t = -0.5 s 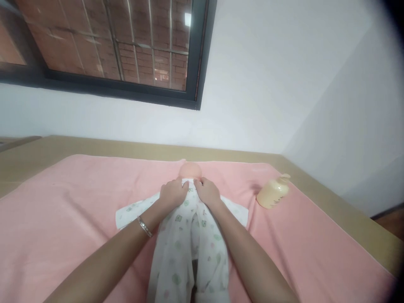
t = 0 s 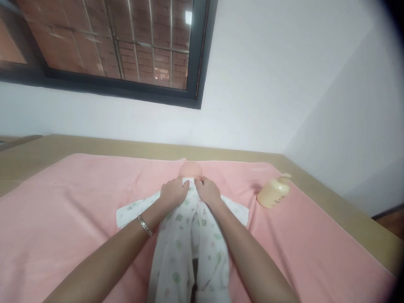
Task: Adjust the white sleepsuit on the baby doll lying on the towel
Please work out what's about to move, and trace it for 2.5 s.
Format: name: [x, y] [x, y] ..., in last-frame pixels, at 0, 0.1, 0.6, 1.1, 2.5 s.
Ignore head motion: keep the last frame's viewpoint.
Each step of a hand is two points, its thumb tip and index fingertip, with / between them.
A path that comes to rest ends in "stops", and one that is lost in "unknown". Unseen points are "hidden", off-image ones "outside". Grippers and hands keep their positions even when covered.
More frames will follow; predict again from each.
left hand: [187, 181]/[183, 183] [187, 181]/[183, 183] [187, 181]/[184, 183] [186, 181]/[184, 182] [188, 187]/[186, 194]
right hand: [197, 178]/[199, 183] [197, 178]/[198, 183] [197, 178]/[198, 183] [197, 178]/[198, 183] [189, 186]/[194, 193]

